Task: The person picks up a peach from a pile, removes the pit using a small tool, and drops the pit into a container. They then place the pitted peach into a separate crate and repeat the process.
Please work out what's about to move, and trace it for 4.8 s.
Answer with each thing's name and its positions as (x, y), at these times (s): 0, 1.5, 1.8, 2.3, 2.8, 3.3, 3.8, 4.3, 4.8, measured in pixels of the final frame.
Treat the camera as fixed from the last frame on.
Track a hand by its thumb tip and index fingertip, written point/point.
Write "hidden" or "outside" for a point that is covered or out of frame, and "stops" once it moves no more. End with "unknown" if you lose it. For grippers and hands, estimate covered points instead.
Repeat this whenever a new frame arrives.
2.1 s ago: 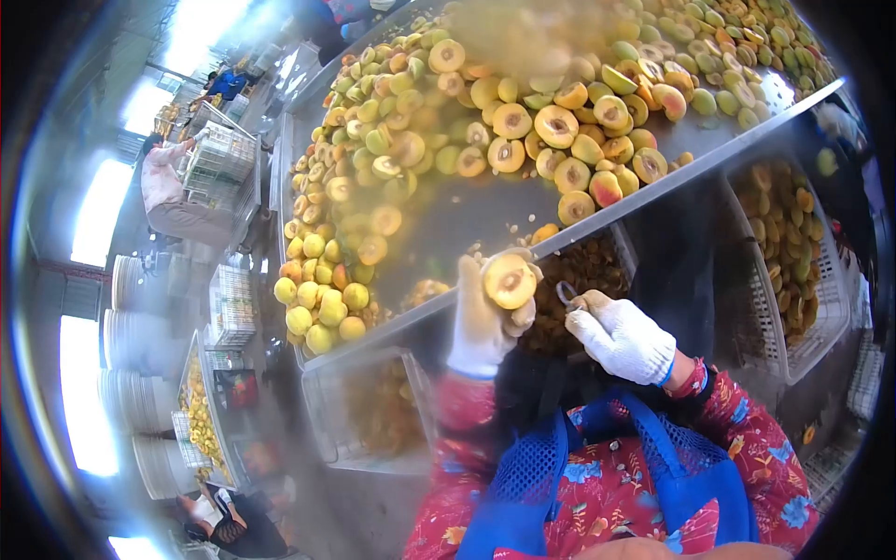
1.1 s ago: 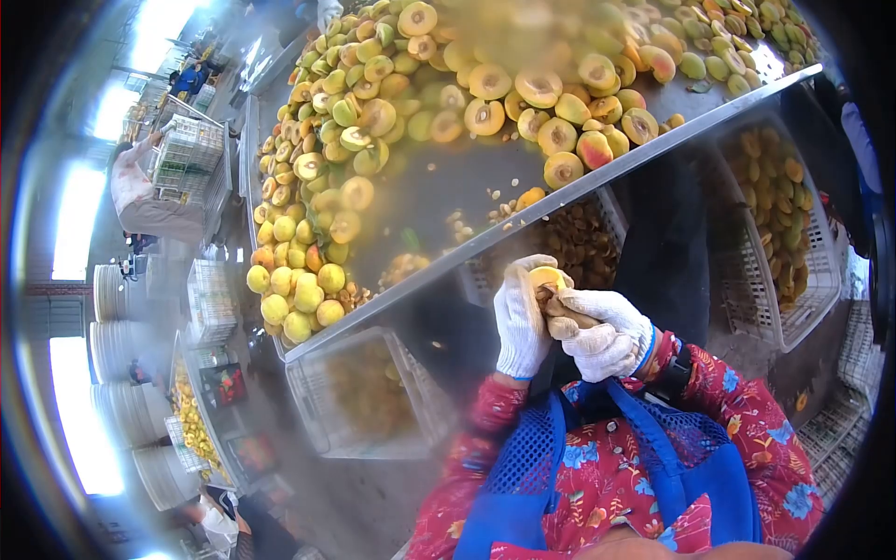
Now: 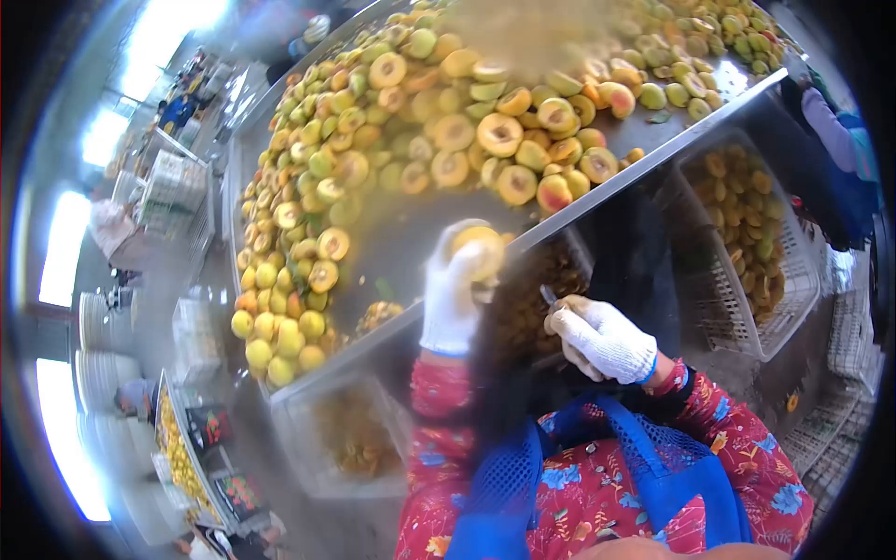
small metal pitting tool: (550, 297) (534, 343) (527, 354) (529, 331) (557, 303) (556, 254) (519, 243) (493, 302) (490, 311)
yellow peach half: (477, 249) (526, 326) (516, 334) (419, 367) hidden hidden hidden hidden hidden
yellow peach half: (517, 183) (517, 183) (517, 183) (517, 183) (517, 183) (520, 182) (478, 231) (478, 290) (476, 289)
left hand: (474, 239)/(481, 228) (507, 308)/(530, 311) (498, 317)/(516, 320) (387, 357)/(409, 356) (420, 258)/(397, 246) (524, 192)/(480, 168) (469, 226)/(472, 208) (446, 270)/(480, 269) (440, 275)/(478, 269)
right hand: (555, 318)/(555, 334) (543, 332)/(551, 358) (529, 339)/(532, 365) (533, 317)/(535, 344) (570, 303)/(568, 330) (566, 259)/(569, 293) (519, 263)/(529, 268) (484, 316)/(502, 334) (503, 299)/(498, 325)

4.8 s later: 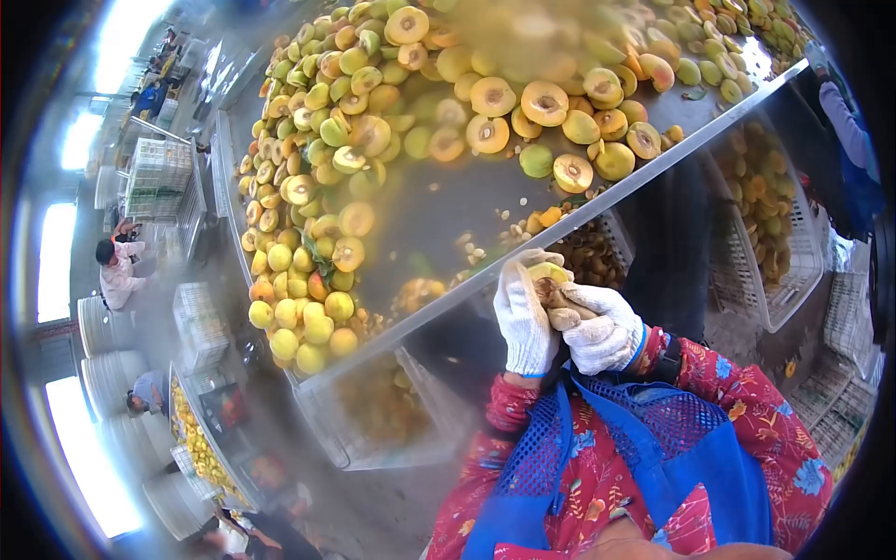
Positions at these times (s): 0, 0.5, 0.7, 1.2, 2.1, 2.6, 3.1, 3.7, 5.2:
small metal pitting tool: (560, 300) (560, 298) (585, 224) outside (513, 259) (525, 299) (536, 295) (547, 300) (546, 288)
yellow peach half: hidden hidden hidden hidden (463, 273) (514, 295) (527, 284) hidden hidden
yellow peach half: hidden hidden hidden hidden hidden (470, 244) (470, 244) (470, 244) (528, 288)
left hand: (513, 267)/(544, 255) (400, 353)/(387, 356) (384, 273)/(354, 269) (504, 55)/(480, 40) (440, 275)/(456, 237) (485, 284)/(510, 268) (503, 275)/(523, 270) (402, 349)/(379, 351) (495, 273)/(521, 263)
right hand: (568, 285)/(573, 317) (569, 316)/(577, 314) (595, 248)/(596, 231) (518, 14)/(512, 1) (532, 274)/(538, 254) (533, 322)/(549, 307) (532, 307)/(548, 323) (550, 310)/(551, 325) (556, 311)/(569, 298)

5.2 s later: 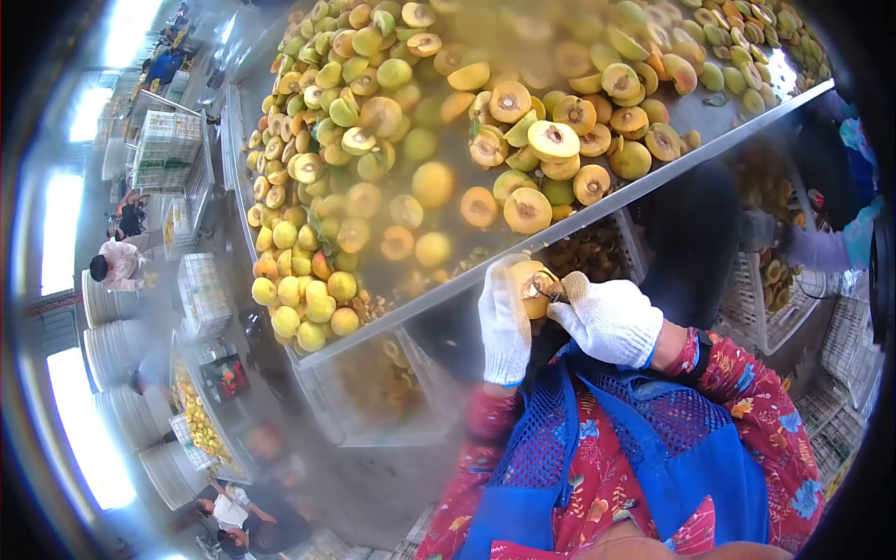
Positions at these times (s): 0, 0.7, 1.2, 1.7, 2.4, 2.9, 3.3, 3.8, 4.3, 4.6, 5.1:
small metal pitting tool: (549, 287) (566, 304) (544, 298) (561, 294) (556, 290) (550, 298) (556, 303) (568, 310) (555, 298) (564, 275) (573, 271)
yellow peach half: (531, 287) (553, 284) (453, 346) hidden hidden hidden hidden hidden hidden hidden hidden
yellow peach half: (433, 249) (433, 249) (433, 249) (440, 234) (517, 284) (540, 293) (546, 287) (557, 292) (445, 354) hidden hidden
brown peach pit: (538, 286) (554, 291) (533, 294) (554, 293) (566, 269) hidden hidden hidden hidden hidden hidden
brown peach pit: hidden hidden hidden hidden (515, 284) (541, 294) (547, 295) (555, 296) (539, 289) (559, 270) (567, 268)
left hand: (498, 269)/(525, 259) (528, 268)/(549, 261) (430, 334)/(437, 332) (442, 241)/(431, 225) (479, 262)/(515, 259) (509, 269)/(540, 274) (525, 268)/(546, 278) (527, 263)/(563, 272) (427, 339)/(436, 349) (381, 358)/(374, 375) (561, 276)/(555, 277)
right hand: (556, 311)/(571, 299) (573, 292)/(582, 323) (551, 300)/(553, 328) (570, 297)/(556, 301) (572, 296)/(553, 293) (553, 318)/(568, 310) (553, 312)/(563, 337) (574, 296)/(578, 326) (561, 283)/(540, 298) (570, 277)/(562, 285) (573, 287)/(564, 281)

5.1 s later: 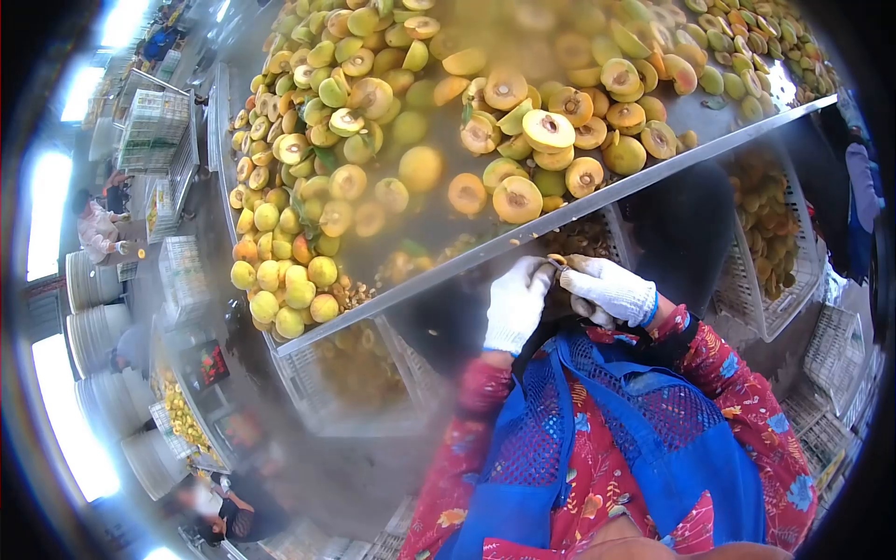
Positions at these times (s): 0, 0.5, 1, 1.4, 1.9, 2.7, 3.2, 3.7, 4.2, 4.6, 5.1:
small metal pitting tool: (563, 263) (586, 239) (594, 248) (576, 265) (540, 272) (552, 294) (558, 292) (563, 290) (558, 304) (538, 301) (555, 272)
orange peach half: (466, 193) (466, 193) (466, 193) (473, 198) (517, 267) (544, 277) (555, 277) (555, 272) (547, 275) (529, 278) hidden
left hand: (549, 268)/(543, 269) (548, 289)/(543, 278) (542, 273)/(527, 277) (477, 197)/(454, 191) (482, 235)/(518, 236) (527, 253)/(538, 269) (541, 247)/(554, 273) (525, 243)/(562, 255) (532, 262)/(550, 265) (497, 265)/(531, 264) (376, 336)/(372, 341)
right hand: (562, 280)/(552, 274) (583, 258)/(590, 236) (597, 266)/(604, 268) (586, 286)/(590, 281) (546, 294)/(558, 281) (553, 298)/(561, 329) (558, 299)/(571, 326) (572, 278)/(572, 307) (560, 285)/(559, 317) (549, 282)/(542, 321) (573, 264)/(549, 291)

